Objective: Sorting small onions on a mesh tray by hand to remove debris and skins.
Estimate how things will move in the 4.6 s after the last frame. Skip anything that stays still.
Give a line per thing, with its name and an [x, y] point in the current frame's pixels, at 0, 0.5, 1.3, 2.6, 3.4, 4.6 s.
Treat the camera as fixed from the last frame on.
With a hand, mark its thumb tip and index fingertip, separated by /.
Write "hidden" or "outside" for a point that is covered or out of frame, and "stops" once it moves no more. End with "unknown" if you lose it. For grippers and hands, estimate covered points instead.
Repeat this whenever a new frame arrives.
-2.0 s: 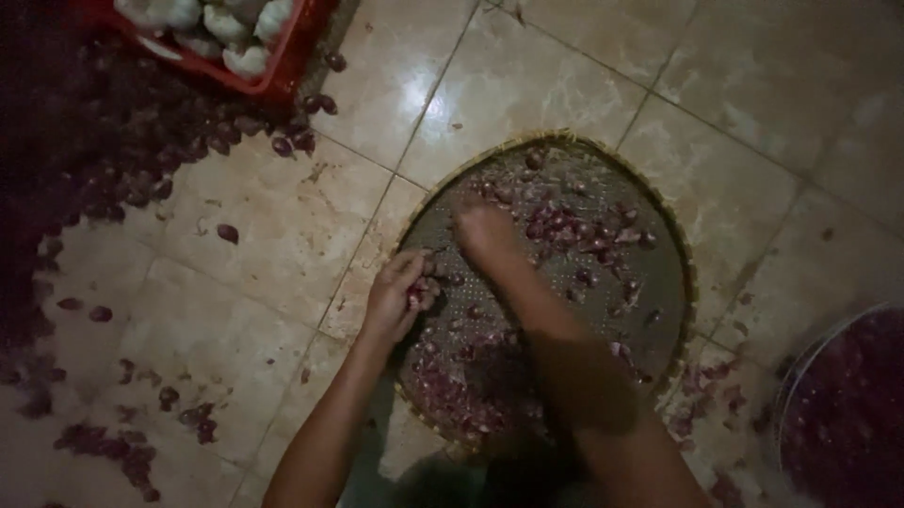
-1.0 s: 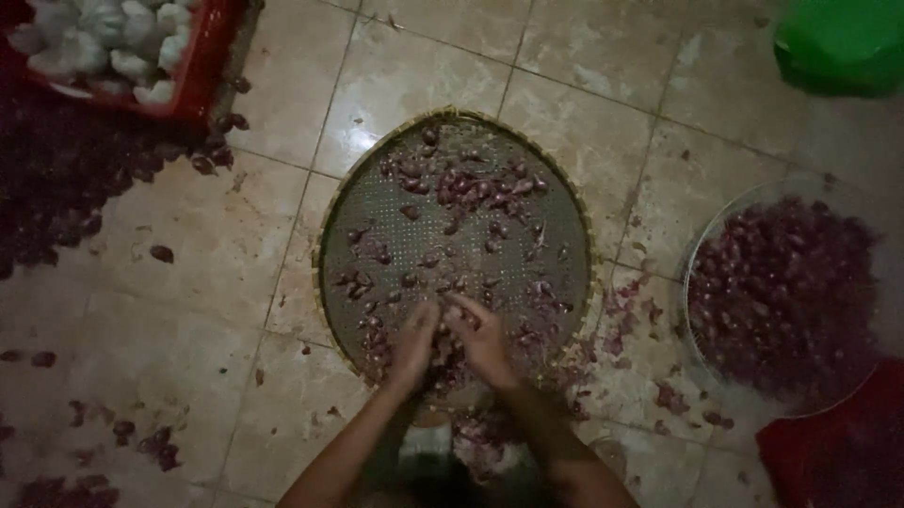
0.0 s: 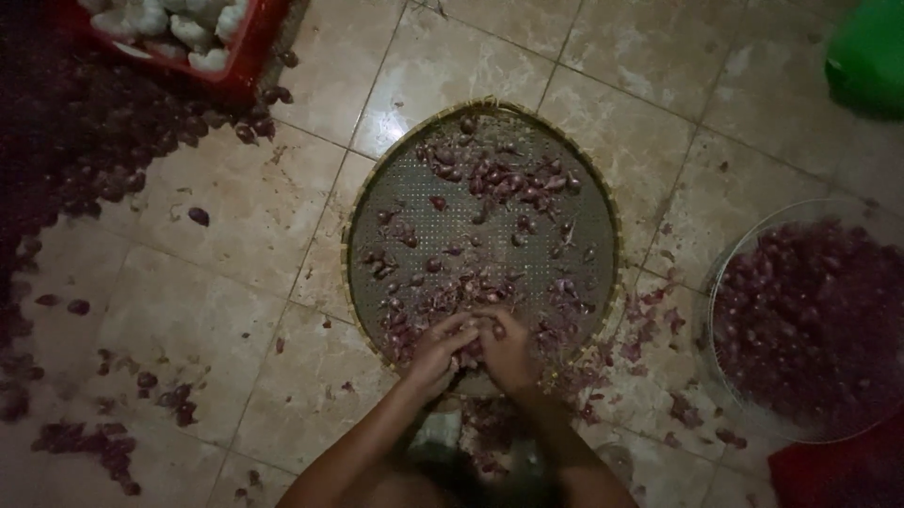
handful of small red onions: [468, 351] [448, 348] [461, 352] [471, 358] hidden hidden
left hand: [473, 329]/[470, 318] [449, 319]/[452, 308] [456, 321]/[458, 319] [487, 351]/[488, 327] [469, 319]/[468, 304] [478, 244]/[482, 242]
right hand: [486, 332]/[472, 316] [511, 313]/[506, 298] [474, 324]/[475, 320] [491, 323]/[465, 330] [525, 325]/[526, 303] [552, 187]/[549, 171]

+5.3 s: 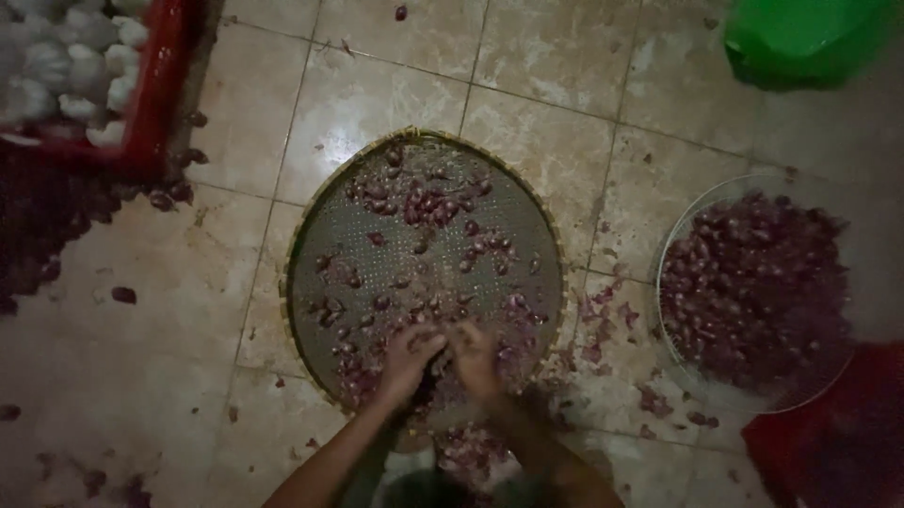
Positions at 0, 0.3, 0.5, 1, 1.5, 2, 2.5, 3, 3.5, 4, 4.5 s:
handful of small red onions: [427, 350] [417, 383] [410, 388] [410, 392] [410, 390] [407, 384] [407, 388] [409, 391] [411, 383] [406, 381] [410, 370]
left hand: [442, 340]/[437, 334] [416, 374]/[419, 370] [405, 382]/[408, 373] [405, 370]/[408, 367] [399, 357]/[413, 354] [397, 353]/[407, 349] [402, 361]/[408, 354] [412, 370]/[415, 363] [434, 378]/[424, 364] [425, 371]/[415, 345] [431, 362]/[423, 349]
right hand: [449, 329]/[445, 339] [429, 358]/[423, 360] [428, 355]/[428, 363] [423, 363]/[414, 354] [425, 364]/[429, 370] [416, 388]/[418, 378] [423, 370]/[417, 377] [417, 371]/[422, 350] [435, 355]/[433, 366] [428, 357]/[428, 353] [438, 339]/[439, 341]

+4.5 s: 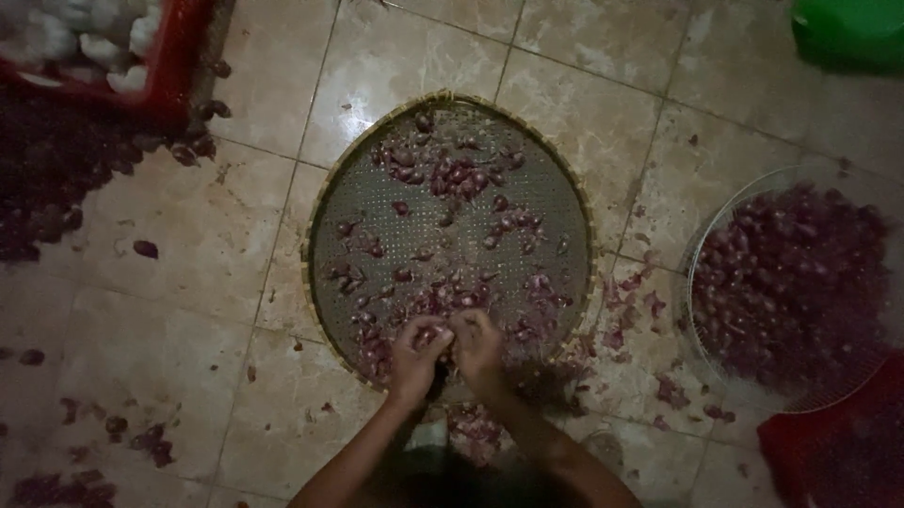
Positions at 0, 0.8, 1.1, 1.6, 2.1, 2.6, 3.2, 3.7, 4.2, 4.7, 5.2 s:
handful of small red onions: [428, 340] [413, 348] [415, 353] [425, 338] [439, 351] [435, 360] [433, 357] [438, 361] [435, 364] [426, 370] [404, 365]
left hand: [450, 333]/[442, 320] [421, 324]/[421, 329] [423, 336]/[423, 329] [434, 325]/[436, 313] [447, 333]/[441, 320] [441, 337]/[438, 331] [445, 347]/[438, 332] [448, 340]/[444, 330] [427, 330]/[439, 342] [424, 345]/[431, 344] [399, 340]/[410, 337]
right hand: [457, 311]/[457, 313] [468, 272]/[474, 279] [463, 203]/[461, 175] [452, 292]/[455, 266] [470, 306]/[465, 322] [464, 327]/[463, 320] [449, 331]/[456, 331] [467, 315]/[457, 334] [441, 337]/[447, 348] [493, 280]/[499, 281] [502, 244]/[500, 234]

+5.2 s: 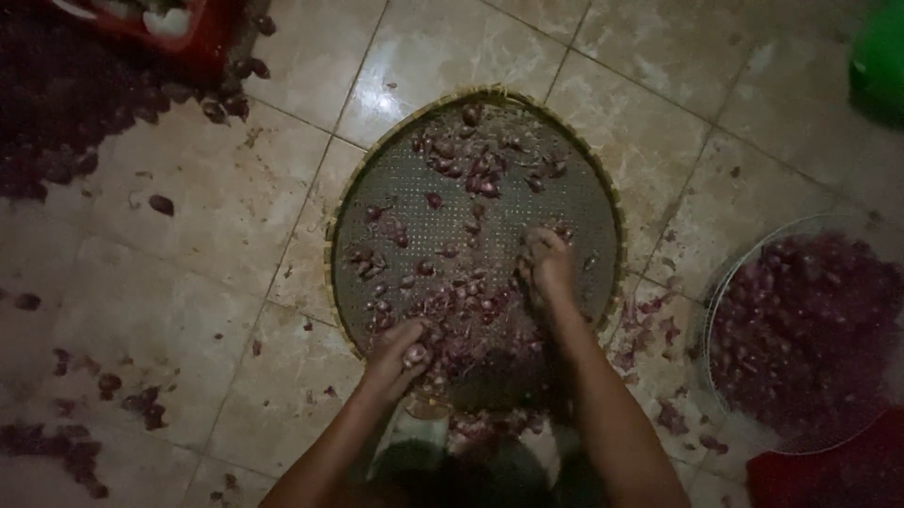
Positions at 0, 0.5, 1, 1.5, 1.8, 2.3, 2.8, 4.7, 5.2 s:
handful of small red onions: [417, 353] [407, 350] [402, 346] [426, 364] [433, 381] [428, 363] [466, 370] hidden hidden
handful of small red onions: hidden hidden hidden hidden hidden hidden hidden [447, 261] [438, 332]
left hand: [414, 327]/[424, 325] [404, 321]/[415, 318] [400, 317]/[410, 315] [425, 335]/[427, 328] [435, 360]/[436, 342] [430, 341]/[426, 324] [486, 370]/[487, 343] [467, 261]/[462, 250] [457, 333]/[463, 333]
right hand: [532, 244]/[530, 233] [453, 259]/[451, 246] [429, 277]/[424, 266] [440, 354]/[439, 345] [456, 377]/[448, 363] [496, 346]/[495, 326] [487, 335]/[461, 343] [652, 320]/[653, 322] [464, 329]/[468, 323]

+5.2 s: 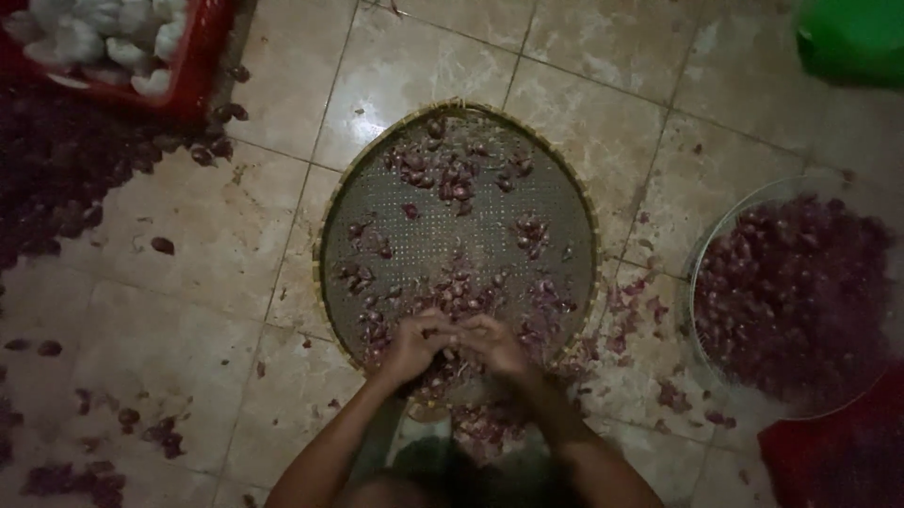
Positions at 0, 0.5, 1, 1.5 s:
handful of small red onions: [432, 336] [426, 314] [414, 173] [409, 263]
left hand: [451, 335]/[457, 335] [432, 305]/[438, 304] [422, 175]/[421, 159] [411, 252]/[417, 249]
right hand: [460, 332]/[464, 326] [497, 330]/[498, 319] [515, 323]/[512, 328] [453, 195]/[453, 173]

